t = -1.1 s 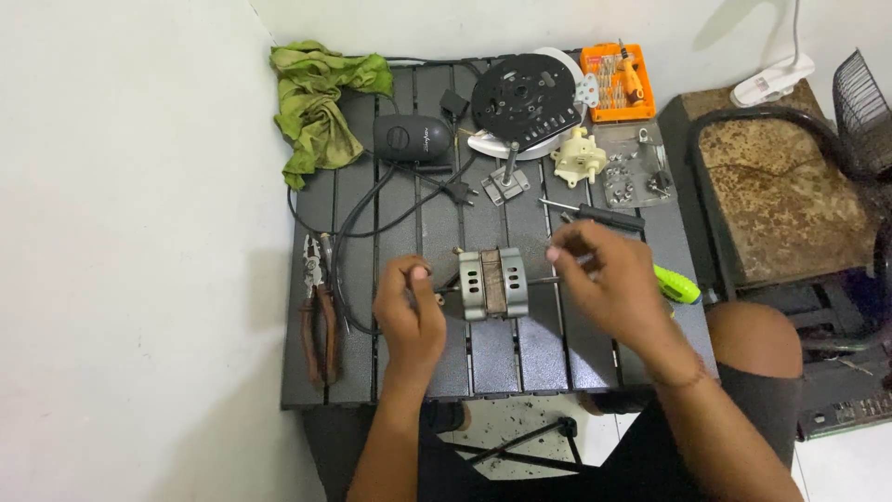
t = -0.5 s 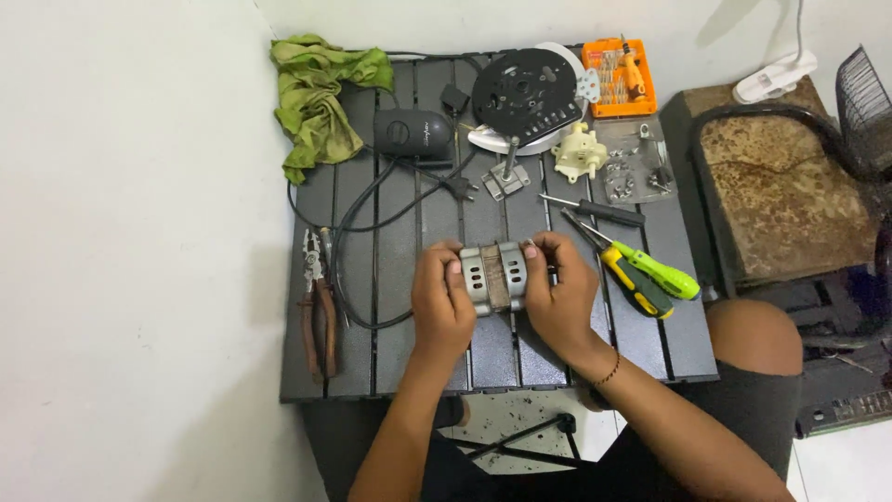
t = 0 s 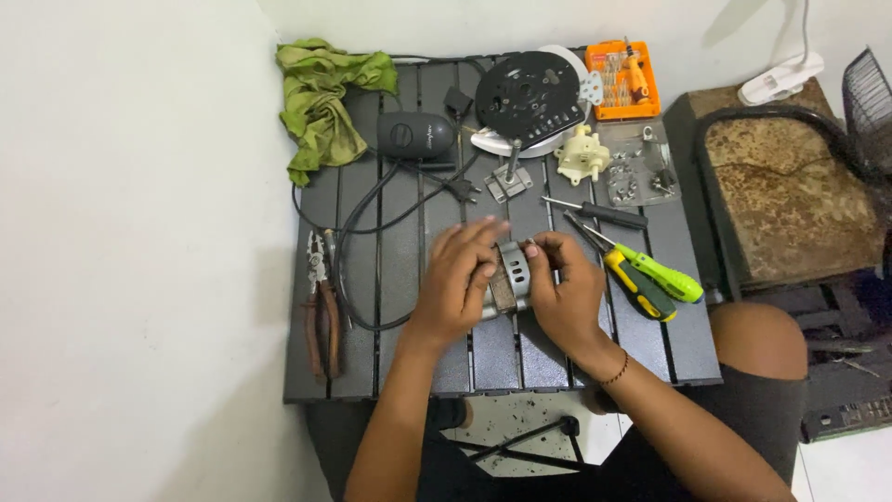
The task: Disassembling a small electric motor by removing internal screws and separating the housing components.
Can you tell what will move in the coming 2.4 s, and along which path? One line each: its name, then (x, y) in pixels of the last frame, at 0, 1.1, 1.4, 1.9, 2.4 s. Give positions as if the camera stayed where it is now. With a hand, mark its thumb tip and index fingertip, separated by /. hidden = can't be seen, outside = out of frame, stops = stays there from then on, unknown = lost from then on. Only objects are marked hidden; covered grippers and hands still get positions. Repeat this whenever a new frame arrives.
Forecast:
right hand: (533, 244)/(531, 243) (538, 303)/(527, 299) (519, 302)/(510, 295) (524, 304)/(518, 294) (521, 317)/(513, 287)

